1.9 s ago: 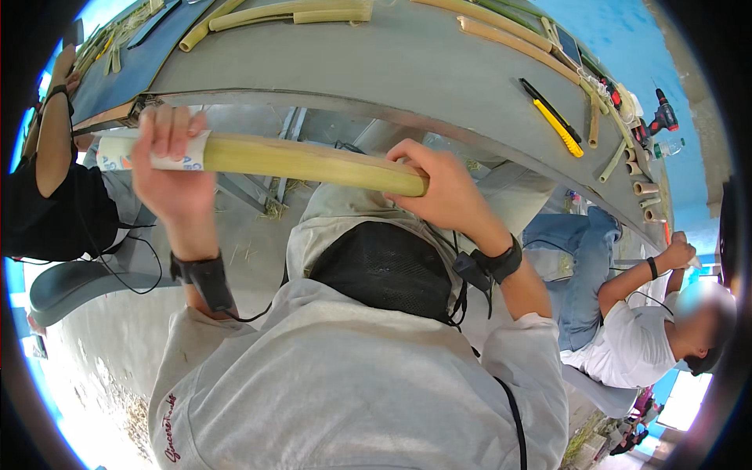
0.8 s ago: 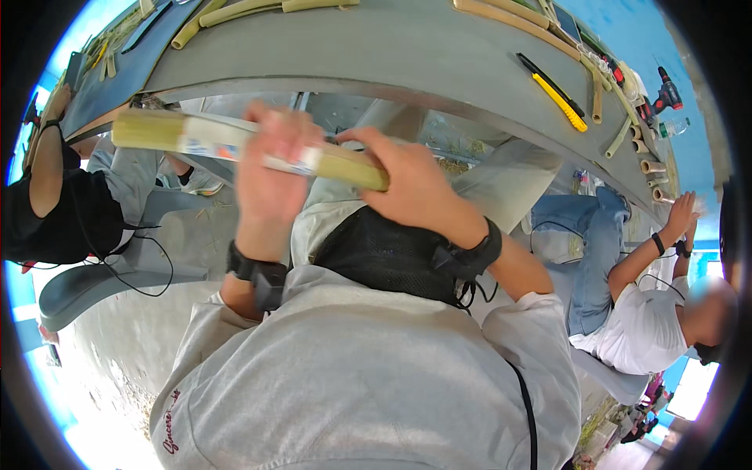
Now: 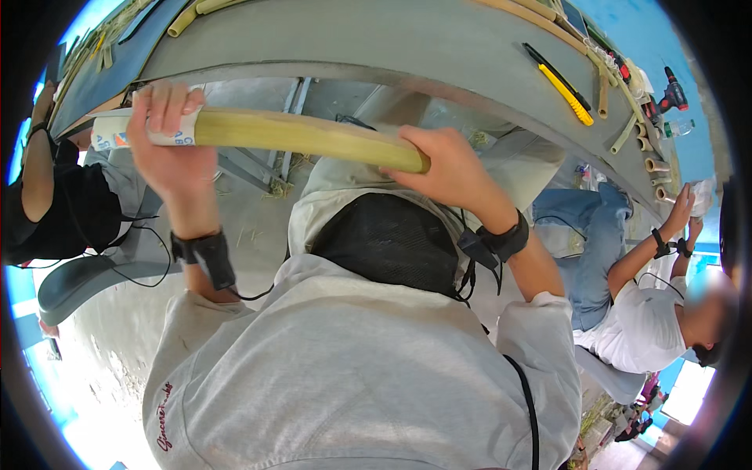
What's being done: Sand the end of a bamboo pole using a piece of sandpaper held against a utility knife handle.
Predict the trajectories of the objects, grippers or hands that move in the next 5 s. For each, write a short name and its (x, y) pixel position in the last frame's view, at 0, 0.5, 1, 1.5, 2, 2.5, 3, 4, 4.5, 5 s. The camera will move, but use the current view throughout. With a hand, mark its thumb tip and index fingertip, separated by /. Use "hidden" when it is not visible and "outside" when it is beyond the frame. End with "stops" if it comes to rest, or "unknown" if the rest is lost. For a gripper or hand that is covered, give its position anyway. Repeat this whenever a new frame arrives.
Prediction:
short yellow-green bamboo pole: (273, 130) (275, 130) (272, 122) (280, 129) (288, 125) (289, 122) (282, 114) (278, 117) (281, 135) (362, 131)
curled white printed sandpaper sheet: (146, 128) (191, 125) (186, 115) (161, 127) (169, 123) (194, 109) (214, 99) (177, 116) (199, 111) (126, 153)
left hand: (145, 99)/(152, 118) (212, 85)/(212, 102) (200, 101)/(199, 114) (166, 100)/(171, 119) (179, 93)/(183, 116) (202, 81)/(206, 107) (220, 76)/(226, 103) (176, 88)/(184, 107) (184, 93)/(191, 107) (115, 131)/(123, 140)
right hand: (382, 173)/(396, 148) (381, 174)/(392, 154) (383, 172)/(398, 142) (385, 175)/(414, 146) (394, 151)/(407, 152) (391, 174)/(407, 164) (378, 180)/(397, 156) (394, 158)/(407, 136) (368, 198)/(369, 175) (437, 167)/(448, 143)

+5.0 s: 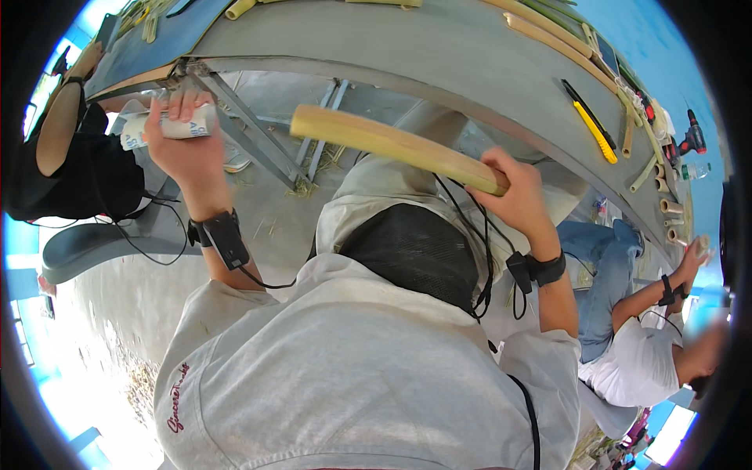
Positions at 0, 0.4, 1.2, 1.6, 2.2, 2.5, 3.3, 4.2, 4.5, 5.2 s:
short yellow-green bamboo pole: (403, 143) (433, 135) (423, 136) (425, 145) (427, 152) (427, 154) (421, 155) (373, 164) (375, 163) (373, 143)
curled white printed sandpaper sheet: (168, 125) (185, 122) (279, 114) (265, 117) (266, 119) (263, 124) (267, 122) (246, 111) (253, 115) (295, 107)
left hand: (160, 101)/(167, 111) (180, 111)/(193, 111) (314, 124)/(323, 100) (293, 125)/(313, 96) (298, 139)/(320, 99) (305, 156)/(322, 107) (298, 146)/(324, 99) (211, 132)/(260, 82) (221, 135)/(267, 95) (285, 126)/(329, 89)
right hand: (469, 187)/(483, 166) (497, 184)/(509, 163) (485, 195)/(498, 171) (499, 198)/(513, 172) (504, 196)/(522, 179) (507, 196)/(517, 171) (493, 203)/(506, 182) (477, 210)/(487, 188) (478, 213)/(487, 189) (459, 200)/(465, 172)

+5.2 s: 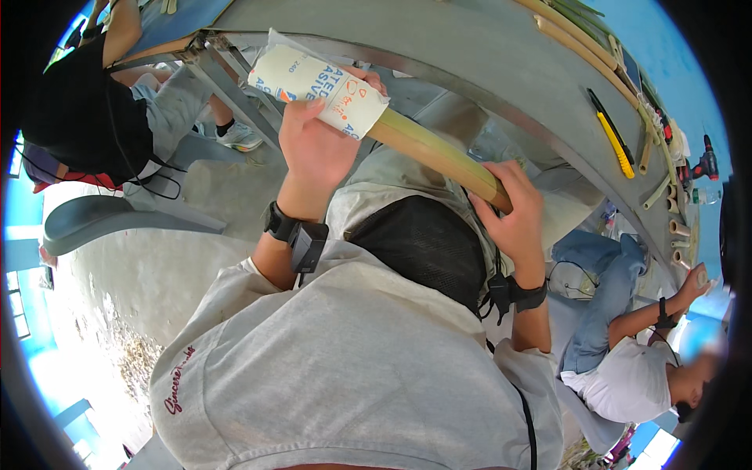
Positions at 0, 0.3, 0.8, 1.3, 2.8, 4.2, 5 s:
short yellow-green bamboo pole: (395, 130) (384, 134) (382, 127) (367, 103) (349, 119) (349, 127) (339, 86)
curled white printed sandpaper sheet: (318, 86) (299, 89) (348, 105) (367, 98) (265, 76) (235, 83) (355, 94)
left hand: (306, 105)/(354, 71) (294, 81)/(312, 58) (327, 55)/(339, 77) (372, 84)/(380, 83) (247, 51)/(268, 70) (226, 48)/(240, 68) (364, 77)/(364, 90)
right hand: (475, 197)/(484, 169) (469, 206)/(474, 170) (455, 204)/(460, 166) (438, 198)/(441, 154) (440, 208)/(437, 162) (441, 199)/(447, 164) (426, 181)/(442, 146)

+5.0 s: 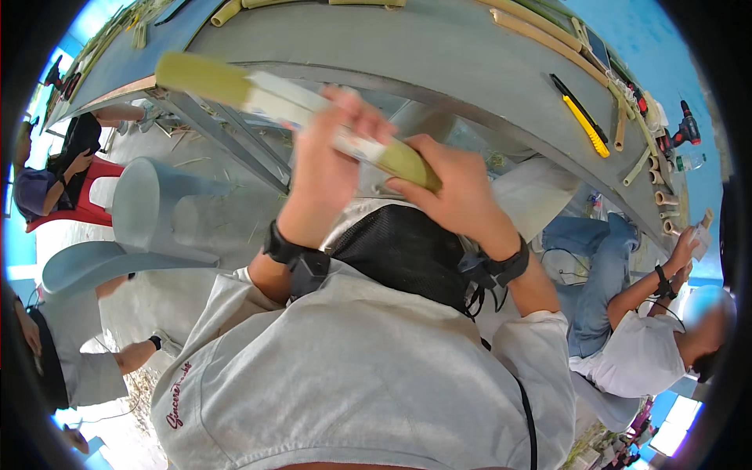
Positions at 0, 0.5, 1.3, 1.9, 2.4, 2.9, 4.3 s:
short yellow-green bamboo pole: (300, 109) (521, 98) (572, 123) (577, 163) (570, 175) (488, 177) (395, 178)
curled white printed sandpaper sheet: (315, 115) (207, 112) (424, 150) (397, 169) (405, 171) (335, 174) (338, 179)
left hand: (321, 98)/(324, 110) (197, 91)/(217, 82) (427, 200)/(434, 141) (419, 227)/(422, 162) (423, 219)/(423, 160) (353, 216)/(353, 172) (356, 214)/(366, 169)
right hand: (396, 190)/(408, 154) (507, 206)/(515, 170) (511, 176)/(509, 143) (503, 172)/(518, 143) (445, 186)/(450, 160) (632, 205)/(641, 177) (454, 193)/(452, 169)

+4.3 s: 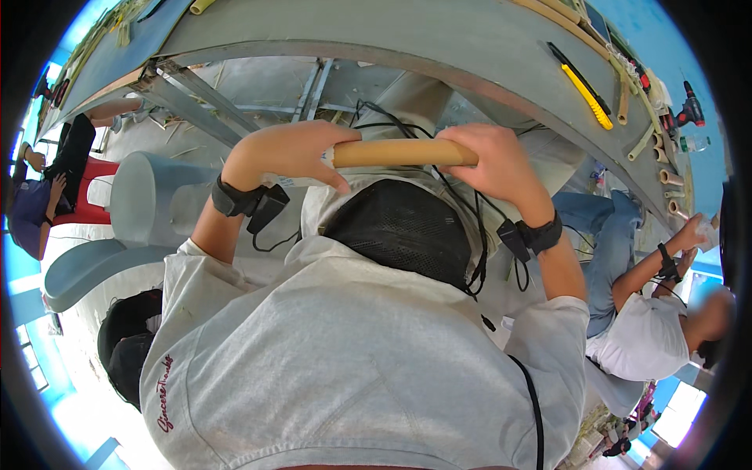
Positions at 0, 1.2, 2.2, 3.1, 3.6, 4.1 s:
short yellow-green bamboo pole: (388, 153) (326, 104) (315, 113) (300, 114) (299, 92) (301, 116)
curled white printed sandpaper sheet: (328, 156) (294, 102) (330, 118) (251, 93) (335, 113) (243, 88)
left hand: (347, 192)/(358, 144) (255, 134)/(323, 79) (290, 84)/(303, 86) (222, 65)/(242, 62) (303, 95)/(334, 90) (223, 76)/(251, 73)
right hand: (451, 166)/(447, 141) (408, 169)/(407, 149) (392, 176)/(396, 164) (373, 176)/(384, 153) (370, 173)/(379, 157) (379, 191)/(387, 181)

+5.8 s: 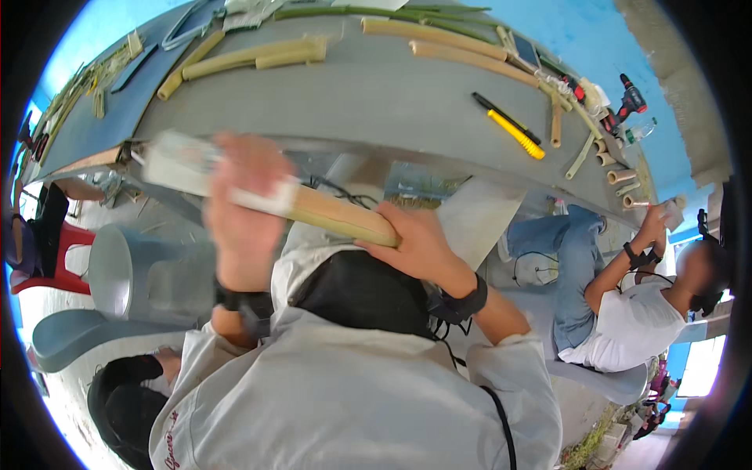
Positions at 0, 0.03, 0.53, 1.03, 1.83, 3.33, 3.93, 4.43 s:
short yellow-green bamboo pole: (277, 196) (277, 187) (425, 121) (395, 90) (392, 244) (353, 238) (351, 238) hidden
curled white printed sandpaper sheet: (219, 176) (203, 166) (234, 45) (216, 42) (216, 42) (281, 73) (273, 66) (294, 71)
left hand: (218, 155)/(233, 163) (189, 146)/(205, 152) (286, 16)/outside (380, 169)/(379, 134) (376, 245)/(389, 217) (282, 59)/(296, 37) (257, 92)/(280, 52) (276, 92)/(304, 43)
right hand: (353, 251)/(361, 226) (367, 245)/(376, 222) (443, 232)/(453, 213) (529, 132)/(529, 121) (409, 232)/(409, 217) (389, 255)/(395, 238) (389, 256)/(396, 238) unknown

